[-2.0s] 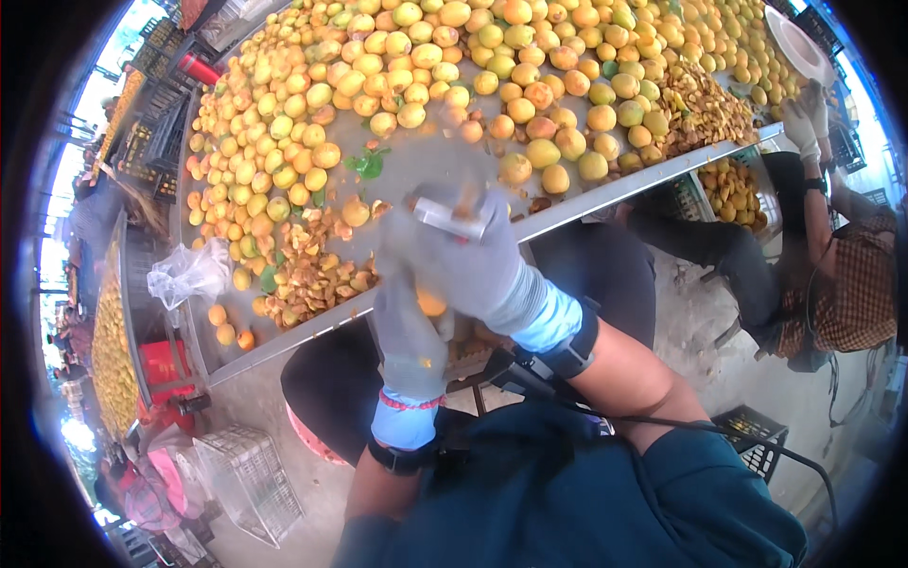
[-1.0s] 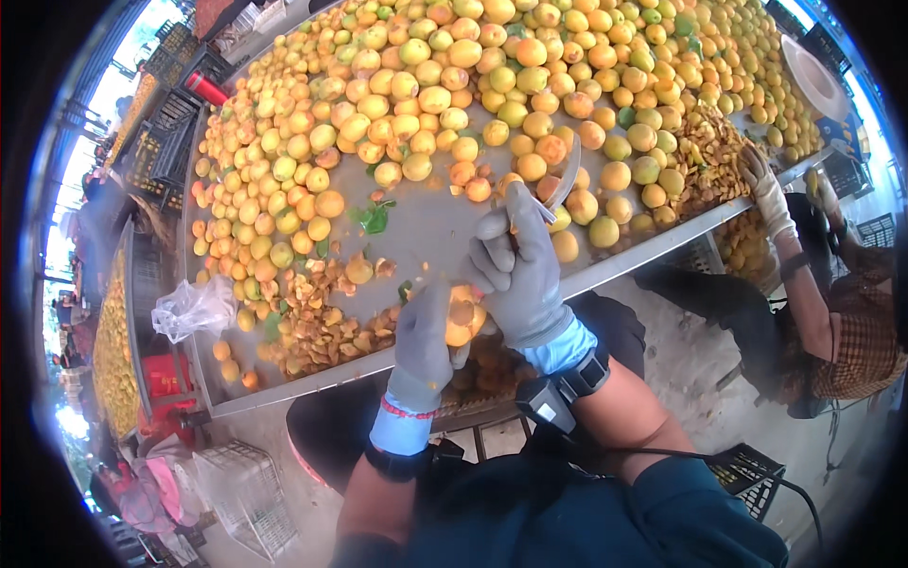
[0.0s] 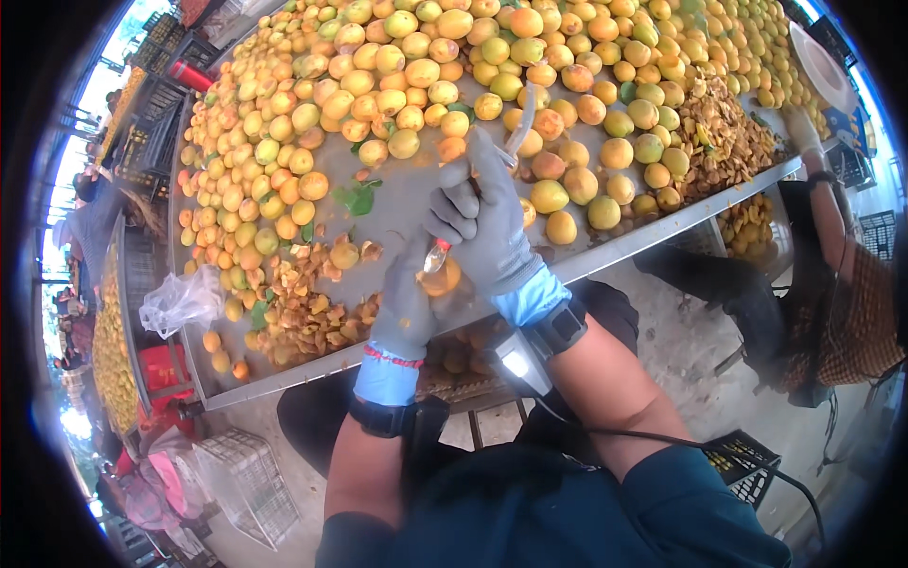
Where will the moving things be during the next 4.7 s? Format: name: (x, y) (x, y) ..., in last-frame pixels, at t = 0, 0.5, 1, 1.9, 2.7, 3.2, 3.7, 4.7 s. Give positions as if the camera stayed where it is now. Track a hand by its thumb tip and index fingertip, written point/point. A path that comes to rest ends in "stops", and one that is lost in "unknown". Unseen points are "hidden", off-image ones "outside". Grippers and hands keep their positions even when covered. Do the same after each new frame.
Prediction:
red-handled curved knife: (505, 159) (407, 215) (389, 262) (659, 98) (667, 30) (571, 31) (634, 28) hidden
orange apricot: (438, 274) (378, 221) (341, 282) hidden hidden hidden hidden hidden
left hand: (409, 233)/(444, 236) (350, 221)/(360, 196) (315, 272)/(349, 250) (470, 383)/(484, 352) (455, 291)/(494, 287) (236, 258)/(248, 235) (206, 248)/(196, 239) (264, 146)/(270, 128)
right hand: (480, 138)/(457, 180) (379, 227)/(395, 244) (369, 275)/(377, 292) (643, 100)/(646, 92) (648, 22)/(645, 27) (558, 32)/(557, 32) (626, 22)/(618, 13) (461, 13)/outside

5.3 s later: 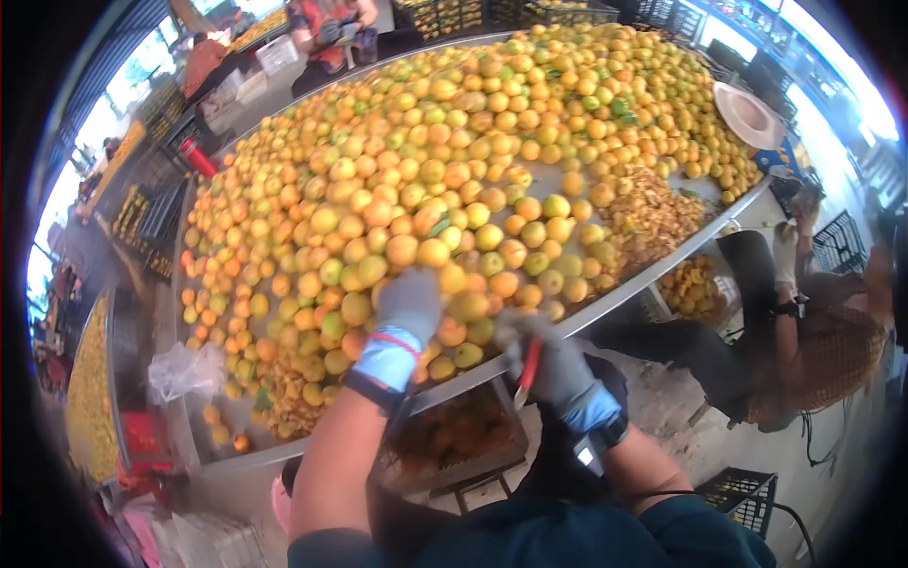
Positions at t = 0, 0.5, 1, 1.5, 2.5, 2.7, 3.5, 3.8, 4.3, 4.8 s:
red-handled curved knife: (532, 355) (482, 382) (439, 460) (437, 460) (447, 464) (444, 468) (445, 470) (436, 465) stops
orange apricot: hidden (421, 407) (385, 447) (363, 430) (391, 442) (392, 435) (398, 451) (401, 444) (404, 437) (400, 432)
left hand: (441, 299)/(427, 283) (393, 398)/(419, 373) (357, 439)/(385, 402) (328, 432)/(364, 395) (366, 443)/(398, 409) (358, 438)/(389, 405) (371, 461)/(394, 412) (372, 454)/(410, 407) (369, 444)/(410, 405) (362, 428)/(418, 401)
right hand: (534, 320)/(508, 319) (477, 388)/(465, 399) (445, 472)/(436, 484) (436, 473)/(435, 487) (445, 475)/(445, 492) (441, 481)/(441, 496) (443, 489)/(447, 484) (426, 483)/(429, 472) (430, 475)/(431, 484) (430, 470)/(437, 490)

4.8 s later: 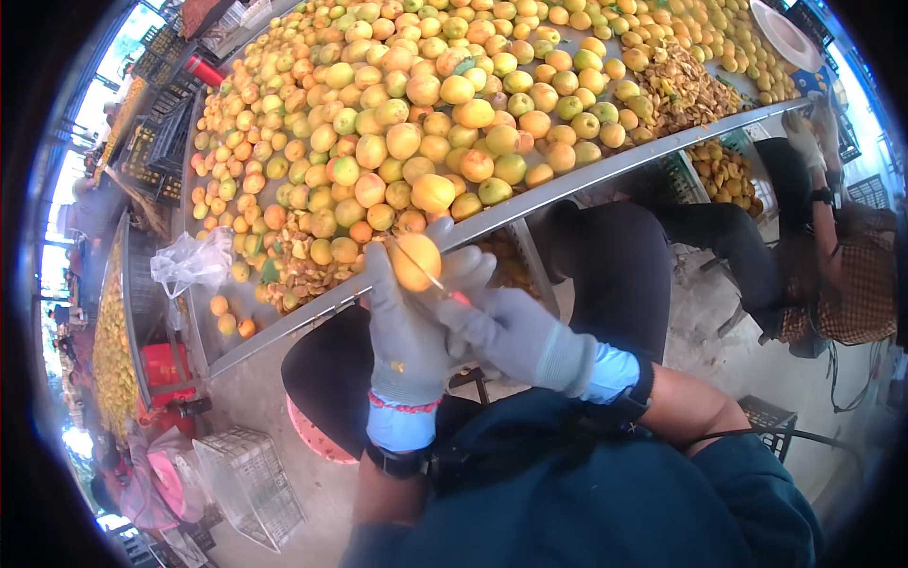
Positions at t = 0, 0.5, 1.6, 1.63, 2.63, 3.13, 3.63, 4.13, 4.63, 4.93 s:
red-handled curved knife: (451, 294) (467, 289) (448, 255) (448, 256) (537, 158) (505, 168) (488, 114) (420, 217) (507, 124) (546, 159)
orange apricot: (414, 261) (426, 257) (436, 318) (433, 319) (426, 311) (445, 308) (392, 210) (382, 235) (411, 276) hidden
large yellow-orange apricot: (433, 193) (433, 193) (433, 193) (433, 193) (433, 193) (433, 193) (433, 193) (433, 193) (433, 193) (449, 157)
left hand: (367, 250)/(438, 227) (385, 250)/(433, 227) (459, 319)/(435, 272) (457, 318)/(432, 272) (428, 296)/(411, 266) (433, 278)/(432, 256) (398, 186)/(401, 186) (354, 216)/(386, 212) (394, 260)/(387, 239) (457, 182)/(437, 139)
right hand: (447, 304)/(455, 342) (453, 304)/(466, 336) (436, 286)/(435, 302) (437, 286)/(434, 303) (469, 173)/(429, 166) (458, 161)/(437, 196) (429, 125)/(424, 137) (397, 217)/(406, 196) (479, 124)/(479, 118) (525, 151)/(514, 158)

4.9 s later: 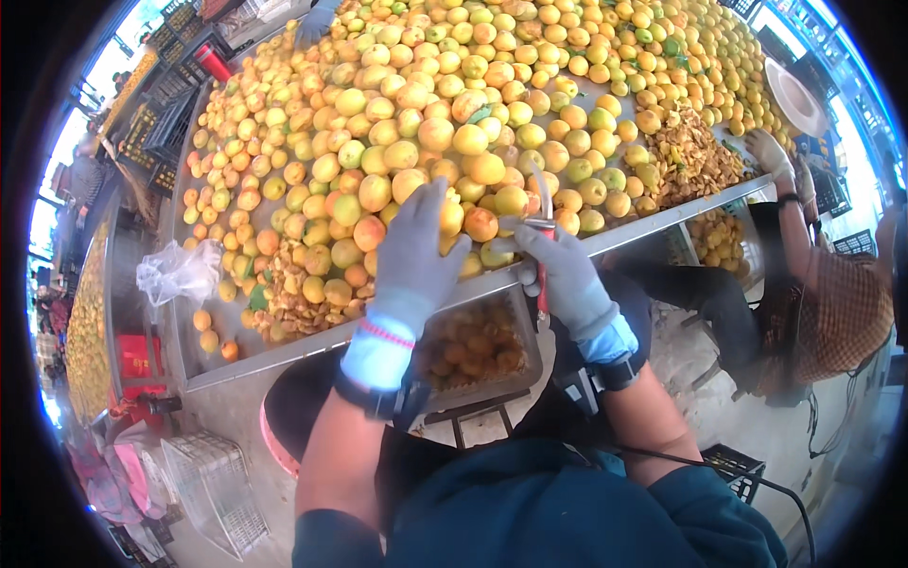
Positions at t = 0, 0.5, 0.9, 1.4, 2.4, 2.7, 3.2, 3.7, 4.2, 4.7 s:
red-handled curved knife: (546, 230) (501, 298) (482, 369) (445, 375) (475, 380) (454, 385) (442, 362) (433, 337) (433, 349) (443, 346)
large yellow-orange apricot: (448, 216) (425, 266) (392, 363) (389, 395) (372, 371) (369, 383) (378, 350) (382, 329) (392, 328) (412, 323)
left hand: (453, 240)/(438, 194) (441, 292)/(421, 217) (364, 399)/(408, 280) (426, 429)/(417, 335) (299, 373)/(412, 311) (305, 372)/(405, 318) (323, 335)/(379, 271) (369, 323)/(391, 275) (394, 328)/(389, 286) (382, 311)/(437, 303)
right hand: (527, 222)/(513, 223) (476, 304)/(489, 324) (453, 396)/(472, 390) (423, 402)/(435, 362) (451, 397)/(465, 399) (430, 410)/(449, 392) (413, 389)/(428, 352) (416, 359)/(426, 311) (411, 368)/(431, 371) (432, 359)/(453, 335)

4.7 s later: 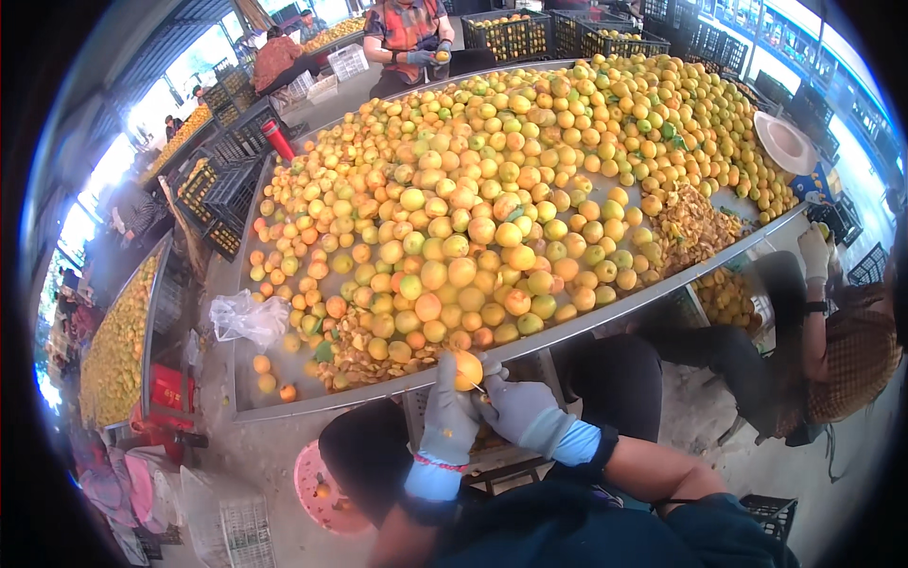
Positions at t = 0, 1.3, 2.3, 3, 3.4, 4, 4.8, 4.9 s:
red-handled curved knife: (485, 396) (501, 368) (532, 302) (518, 236) (542, 227) (601, 261) (536, 279) (524, 289)
large yellow-orange apricot: (464, 371) (457, 377) (472, 394) (461, 314) (437, 284) hidden hidden hidden
left hand: (440, 361)/(482, 360) (453, 372)/(462, 356) (474, 387)/(452, 360) (450, 291)/(473, 288) (426, 267)/(448, 271) (443, 340)/(438, 328) (454, 300)/(451, 294) (467, 304)/(458, 289)
right hand: (476, 405)/(494, 388) (479, 369)/(467, 381) (497, 284)/(477, 325) (496, 217)/(477, 241) (534, 200)/(517, 217) (592, 243)/(572, 256) (526, 278)/(508, 293) (515, 286)/(504, 297)

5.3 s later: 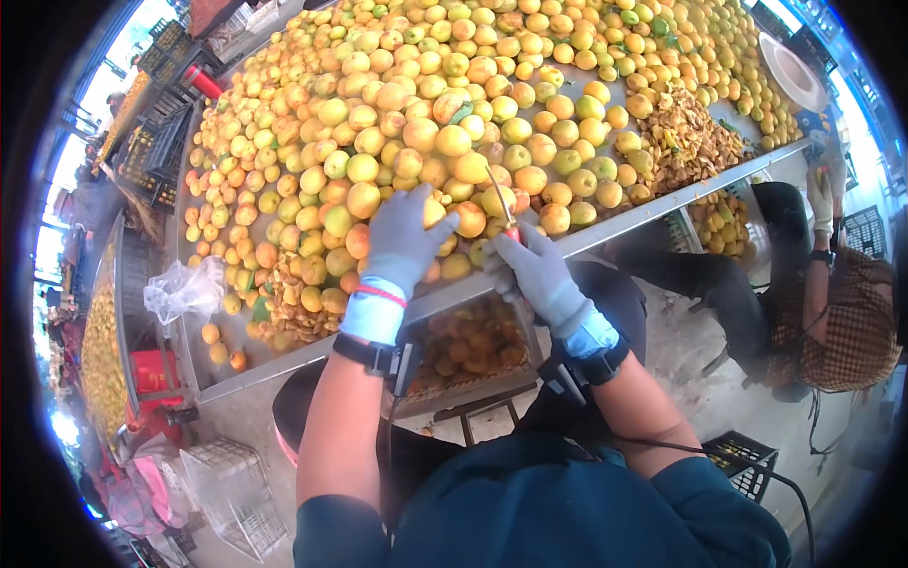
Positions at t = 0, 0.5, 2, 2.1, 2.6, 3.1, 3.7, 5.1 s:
red-handled curved knife: (512, 230) (449, 310) (455, 389) (462, 384) (453, 397) (438, 411) (414, 376) (418, 348)
large yellow apricot: (430, 212) (384, 328) (397, 357) (383, 357) (366, 358) (365, 372) (375, 341) (385, 315)
left hand: (450, 219)/(424, 185) (371, 303)/(387, 264) (370, 372)/(382, 286) (361, 377)/(366, 287) (318, 368)/(353, 289) (337, 395)/(339, 304) (332, 352)/(388, 290) (340, 297)/(417, 282)
right hand: (499, 228)/(488, 242) (454, 320)/(442, 350) (439, 412)/(447, 412) (444, 414)/(454, 414) (435, 420)/(448, 430) (421, 435)/(445, 424) (406, 405)/(424, 394) (410, 364)/(426, 382)

